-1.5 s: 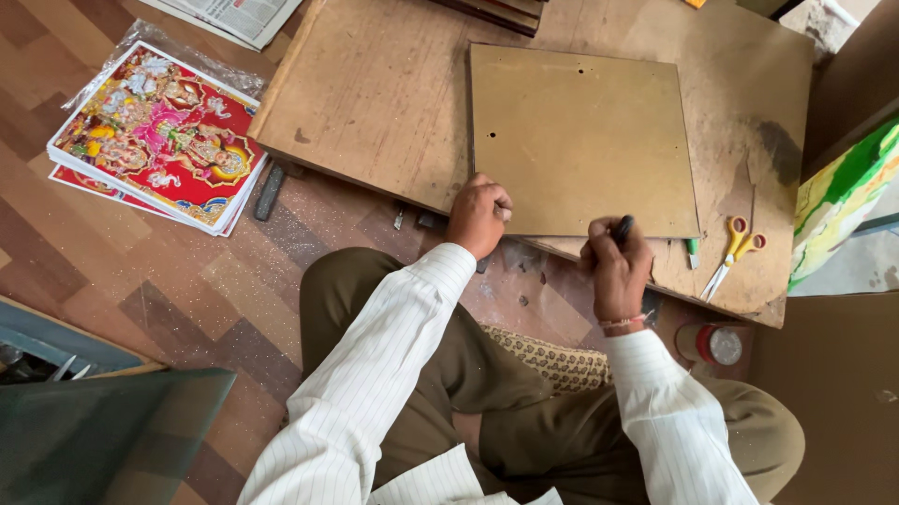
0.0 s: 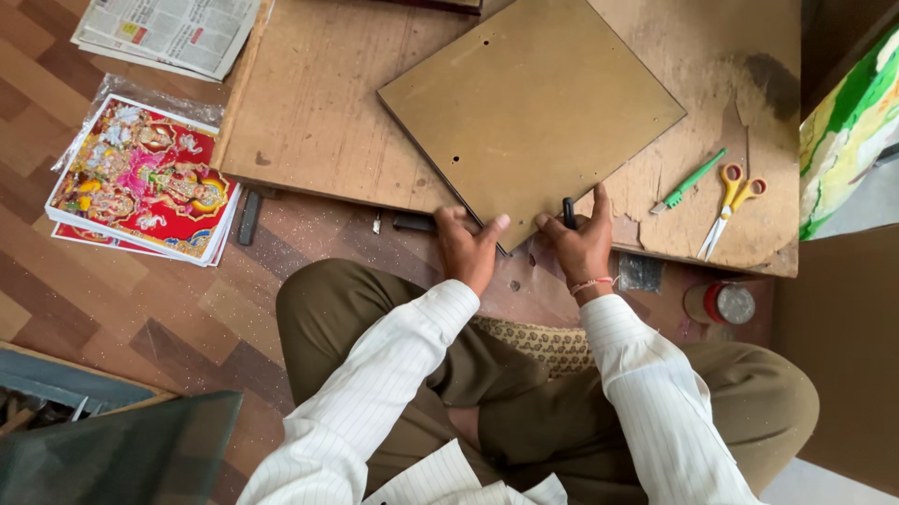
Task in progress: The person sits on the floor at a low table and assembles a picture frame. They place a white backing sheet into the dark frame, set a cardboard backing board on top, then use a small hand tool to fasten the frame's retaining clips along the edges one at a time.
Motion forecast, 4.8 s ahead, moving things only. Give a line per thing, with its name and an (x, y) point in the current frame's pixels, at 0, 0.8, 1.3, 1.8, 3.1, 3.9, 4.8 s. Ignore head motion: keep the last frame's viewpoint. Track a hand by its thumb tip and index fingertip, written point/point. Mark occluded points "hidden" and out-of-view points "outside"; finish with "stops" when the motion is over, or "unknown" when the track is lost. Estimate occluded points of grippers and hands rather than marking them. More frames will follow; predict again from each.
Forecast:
black-handled screwdriver: (569, 213) (564, 217) (603, 217) (565, 233) (565, 228) stops
left hand: (501, 216)/(469, 207) (516, 222)/(514, 223) (517, 219)/(518, 212) (525, 216)/(525, 216) stops
right hand: (542, 217)/(595, 181) (539, 221)/(597, 189) (588, 218)/(598, 208) (565, 232)/(577, 214) (564, 227)/(569, 211) (557, 219)/(580, 204) (564, 230)/(585, 206)

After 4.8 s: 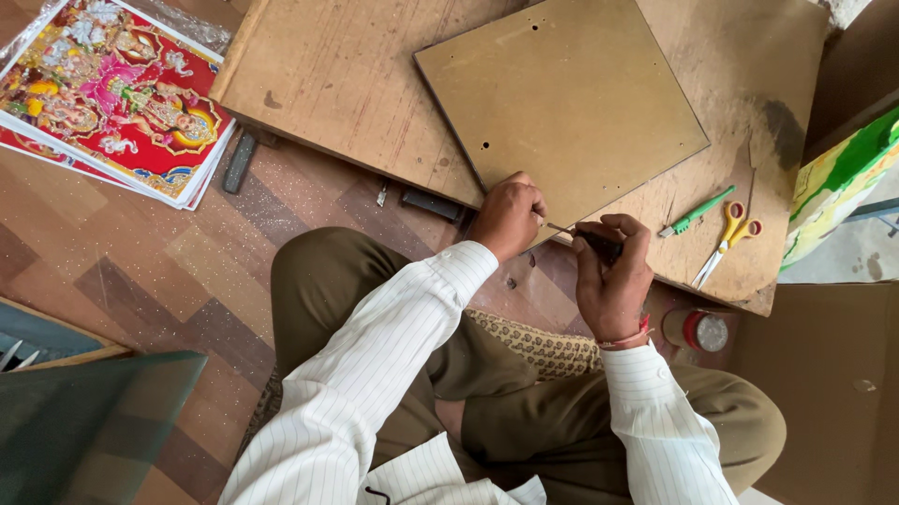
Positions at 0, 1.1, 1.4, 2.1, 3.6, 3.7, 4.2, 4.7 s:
black-handled screwdriver: (590, 238) (598, 227) (614, 215) (606, 220) (589, 214) (589, 214) (590, 209) (584, 204)
right hand: (581, 240)/(609, 221) (587, 225)/(608, 215) (597, 213)/(618, 207) (586, 220)/(606, 210) (571, 208)/(590, 203) (565, 206)/(587, 206) (568, 201)/(580, 195) (568, 195)/(581, 190)

